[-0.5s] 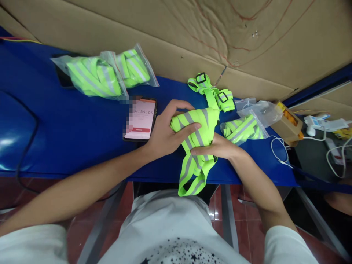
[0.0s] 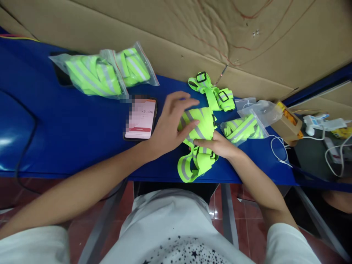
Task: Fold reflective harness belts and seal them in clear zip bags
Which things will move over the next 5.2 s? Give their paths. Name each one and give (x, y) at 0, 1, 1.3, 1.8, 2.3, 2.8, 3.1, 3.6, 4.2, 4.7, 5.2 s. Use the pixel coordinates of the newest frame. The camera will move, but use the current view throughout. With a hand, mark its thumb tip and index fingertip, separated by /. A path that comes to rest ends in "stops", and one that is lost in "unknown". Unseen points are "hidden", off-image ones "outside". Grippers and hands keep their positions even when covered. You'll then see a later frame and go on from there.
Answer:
neon green reflective harness belt: (199, 139) (196, 135) (198, 129) (196, 126) (196, 127) (197, 133) (194, 134) (188, 127) (195, 131) (194, 128) (196, 132)
left hand: (201, 126)/(199, 106) (202, 118)/(198, 116) (197, 113)/(195, 119) (194, 109)/(192, 118) (192, 108)/(196, 119) (191, 114)/(194, 111) (192, 112)/(193, 121) (186, 106)/(183, 106) (196, 118)/(189, 107) (193, 111)/(186, 102) (193, 106)/(189, 109)
right hand: (193, 142)/(189, 133) (192, 135)/(196, 130) (201, 126)/(207, 124) (197, 128)/(200, 121) (206, 116)/(199, 120) (215, 119)/(207, 128) (207, 128)/(205, 130) (191, 125)/(193, 122) (189, 150)/(188, 146) (190, 149)/(189, 142) (194, 143)/(194, 139)

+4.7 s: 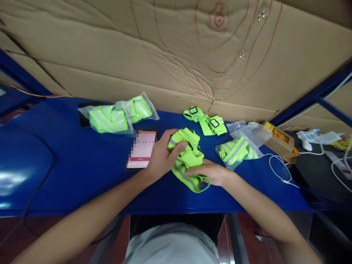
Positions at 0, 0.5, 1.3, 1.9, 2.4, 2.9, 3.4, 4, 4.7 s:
neon green reflective harness belt: (188, 155) (192, 157) (193, 153) (184, 145) (178, 146) (179, 147) (183, 143) (181, 140) (182, 143)
clear zip bag: (257, 133) (257, 133) (257, 133) (257, 133) (257, 133) (257, 133) (257, 133) (257, 133) (278, 114)
left hand: (185, 141)/(181, 133) (186, 136)/(184, 137) (199, 164)/(189, 135) (189, 138)/(190, 139) (183, 139)/(186, 138) (189, 148)/(184, 142) (193, 151)/(179, 143) (185, 142)/(178, 135) (185, 143)/(180, 136)
right hand: (185, 175)/(185, 168) (190, 169)/(190, 165) (185, 166)/(186, 162) (186, 153)/(195, 149) (186, 137)/(188, 131) (190, 145)/(190, 134) (192, 137)/(195, 131) (200, 134)/(197, 128) (280, 116)/(280, 116)

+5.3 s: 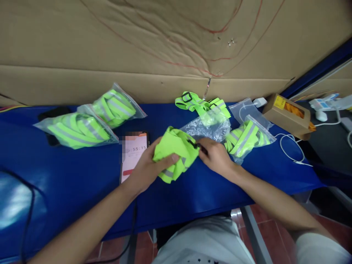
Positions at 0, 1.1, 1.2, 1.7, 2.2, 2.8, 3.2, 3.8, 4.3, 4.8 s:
neon green reflective harness belt: (177, 152) (180, 156) (179, 156) (177, 154) (180, 162) (179, 154) (179, 153) (182, 156) (178, 153) (175, 149)
clear zip bag: (208, 128) (191, 116) (192, 114) (192, 113) (200, 114) (183, 116) (183, 119) (190, 119) (197, 122) (192, 118)
left hand: (181, 156)/(174, 144) (184, 154)/(177, 148) (183, 153)/(175, 147) (179, 150)/(174, 146) (174, 162)/(176, 148) (177, 150)/(177, 143) (176, 148)/(179, 143) (182, 152)/(178, 147) (175, 147)/(174, 146) (170, 144)/(171, 145)
right hand: (195, 148)/(194, 148) (203, 150)/(198, 151) (203, 149)/(199, 150) (200, 152)/(197, 151) (198, 153)/(193, 156) (200, 152)/(201, 145) (205, 150)/(205, 148) (201, 148)/(202, 147) (202, 156)/(200, 156) (198, 152)/(199, 154)

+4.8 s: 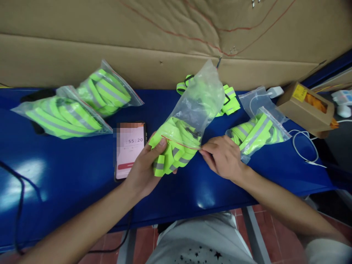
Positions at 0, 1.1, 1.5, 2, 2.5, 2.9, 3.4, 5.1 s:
neon green reflective harness belt: (175, 144) (176, 143) (173, 137) (180, 141) (185, 144) (178, 152) (166, 138) (182, 167)
clear zip bag: (196, 108) (191, 106) (184, 95) (191, 98) (155, 100) (128, 108) (135, 109) (184, 166)
left hand: (170, 140)/(172, 139) (176, 142)/(167, 134) (169, 138)/(162, 131) (173, 143)/(169, 134) (190, 159)/(176, 138) (186, 165)/(178, 136) (181, 146)/(181, 140) unknown
right hand: (202, 149)/(203, 151) (203, 150)/(203, 148) (191, 161)/(191, 163) (191, 159)/(185, 152) (195, 154)/(192, 141) (189, 164)/(194, 154) (192, 166)/(199, 143) (227, 178)/(206, 148)

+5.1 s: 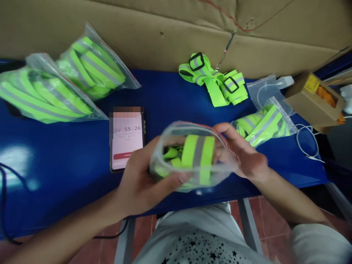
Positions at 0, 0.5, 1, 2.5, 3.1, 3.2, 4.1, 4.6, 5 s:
neon green reflective harness belt: (187, 160) (187, 174) (180, 176) (178, 169) (181, 175) (182, 177) (185, 180) stops
clear zip bag: (190, 158) (190, 168) (181, 169) (180, 163) (183, 169) (184, 171) (186, 175) (187, 181) (187, 179)
right hand: (242, 174)/(214, 140) (210, 192)/(192, 151) (200, 166)/(198, 160) (207, 144)/(212, 147) (204, 146)/(207, 147) (203, 148)/(206, 149) (200, 154)/(205, 154) (197, 157)/(197, 156) (197, 156)/(203, 157)

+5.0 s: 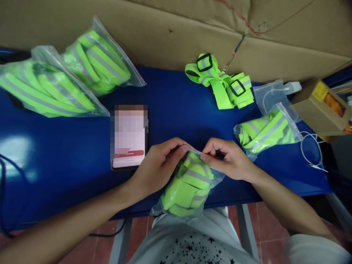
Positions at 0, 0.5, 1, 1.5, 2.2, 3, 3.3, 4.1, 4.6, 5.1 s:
neon green reflective harness belt: (188, 185) (186, 195) (195, 103) stops
clear zip bag: (188, 182) (186, 194) (195, 102) stops
zip bag containing a green belt: (267, 130) (267, 130) (267, 130) (267, 130) (280, 131) (219, 149) (228, 145) (271, 127) (285, 119) (307, 107)
neon green reflective harness belt: (220, 83) (220, 83) (220, 83) (220, 83) (220, 83) (222, 84) (227, 82) hidden (259, 139) (199, 170)
left hand: (189, 146)/(194, 152) (196, 155)/(194, 163) (187, 166)/(196, 156) (197, 167)/(205, 150) (202, 168)/(203, 169) (199, 169)/(205, 163) (204, 173)/(217, 158) (255, 140)/(264, 118) unknown
right hand: (200, 159)/(205, 160) (196, 164)/(197, 164) (258, 108)/(252, 98) (279, 98)/(275, 98) (324, 119)/(309, 122) (239, 102)/(247, 83) (266, 89)/(263, 82) outside (347, 90)/(279, 101) (255, 128)/(258, 97)

